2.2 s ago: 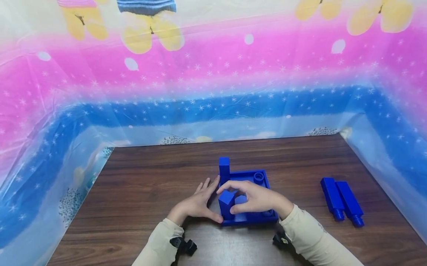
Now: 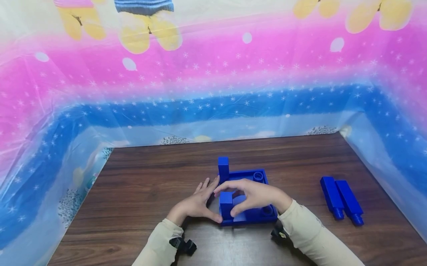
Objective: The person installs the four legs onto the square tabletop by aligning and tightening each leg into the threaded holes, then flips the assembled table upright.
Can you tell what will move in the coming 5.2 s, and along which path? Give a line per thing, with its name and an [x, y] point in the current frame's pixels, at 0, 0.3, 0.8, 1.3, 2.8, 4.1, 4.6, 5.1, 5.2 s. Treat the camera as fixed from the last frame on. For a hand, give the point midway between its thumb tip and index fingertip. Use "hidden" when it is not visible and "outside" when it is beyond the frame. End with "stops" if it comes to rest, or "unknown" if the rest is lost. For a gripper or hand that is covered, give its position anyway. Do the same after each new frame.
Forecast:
right hand: [218, 199] [218, 201] [218, 204] [218, 204] [221, 196] [219, 198] [220, 199] [224, 191] [231, 182]

